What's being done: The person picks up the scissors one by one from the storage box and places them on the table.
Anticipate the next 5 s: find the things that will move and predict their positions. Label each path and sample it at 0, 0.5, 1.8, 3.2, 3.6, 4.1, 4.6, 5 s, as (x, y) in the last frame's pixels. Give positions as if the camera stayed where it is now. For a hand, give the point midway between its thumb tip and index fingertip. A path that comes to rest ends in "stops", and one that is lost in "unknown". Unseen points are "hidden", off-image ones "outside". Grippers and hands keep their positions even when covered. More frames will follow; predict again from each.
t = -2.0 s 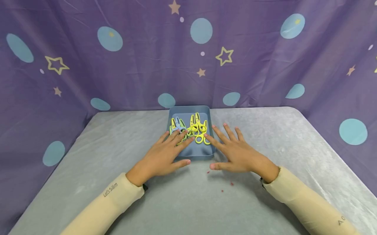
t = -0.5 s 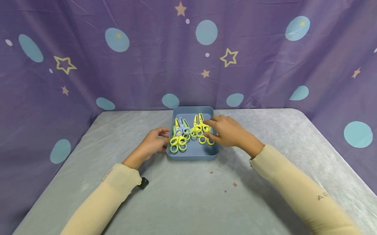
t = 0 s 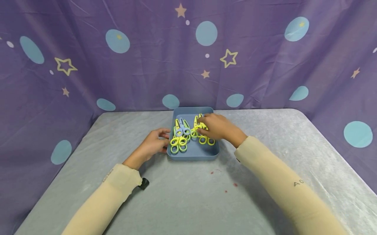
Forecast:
light blue scissors: (183, 127) (183, 127) (181, 128) (183, 121) (185, 118) (191, 111) (204, 106) (217, 104)
right hand: (192, 128) (189, 126) (173, 129) (178, 134) (180, 130) (186, 124) (199, 118) (210, 115)

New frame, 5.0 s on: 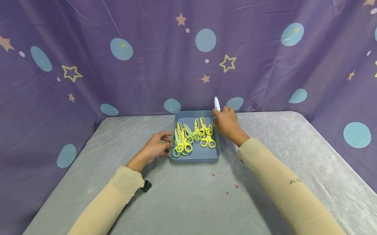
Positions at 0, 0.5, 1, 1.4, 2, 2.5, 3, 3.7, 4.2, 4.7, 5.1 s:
light blue scissors: (217, 106) (226, 110) (226, 116) (225, 119) (225, 122) hidden hidden (226, 127) stops
right hand: (210, 118) (219, 121) (220, 125) (220, 129) (219, 130) (216, 124) (207, 121) (191, 126) (184, 129) (182, 132) (181, 136)

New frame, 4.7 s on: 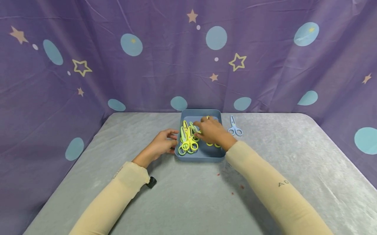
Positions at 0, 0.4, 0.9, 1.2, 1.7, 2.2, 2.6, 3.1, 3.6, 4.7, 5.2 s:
light green scissors: (194, 129) (194, 130) (194, 131) (193, 130) (192, 128) (195, 125) (196, 123) (197, 120) (205, 115) (232, 110) (244, 111)
right hand: (189, 130) (187, 134) (190, 137) (189, 138) (188, 139) (190, 137) (190, 135) (191, 132) (199, 126) (223, 120) (236, 123)

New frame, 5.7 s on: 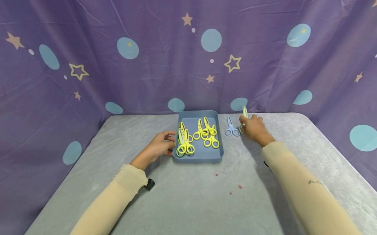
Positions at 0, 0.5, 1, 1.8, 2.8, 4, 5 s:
light green scissors: (245, 116) (243, 118) (243, 120) (242, 124) (245, 127) stops
right hand: (238, 125) (237, 128) (238, 129) (235, 127) (211, 125) (180, 138) (174, 150)

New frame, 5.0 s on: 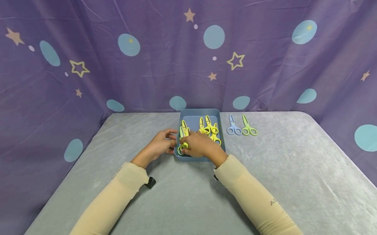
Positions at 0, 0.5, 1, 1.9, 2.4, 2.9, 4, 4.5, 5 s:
yellow scissors: (187, 138) (188, 137) (190, 136) (192, 131) (195, 125) (199, 121) (224, 112) (238, 111) (249, 112)
right hand: (176, 148) (179, 149) (183, 149) (184, 149) (186, 143) (190, 138) (213, 128) (227, 127) (240, 126)

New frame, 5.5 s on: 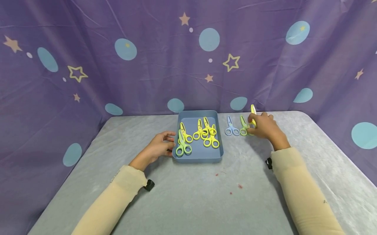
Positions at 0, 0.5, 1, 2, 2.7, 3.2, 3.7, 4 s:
yellow scissors: (254, 114) (259, 118) (260, 120) (260, 125) (259, 126) (258, 126) hidden hidden
right hand: (244, 126) (250, 129) (253, 132) (255, 132) (252, 133) (251, 130) (241, 127) (234, 127)

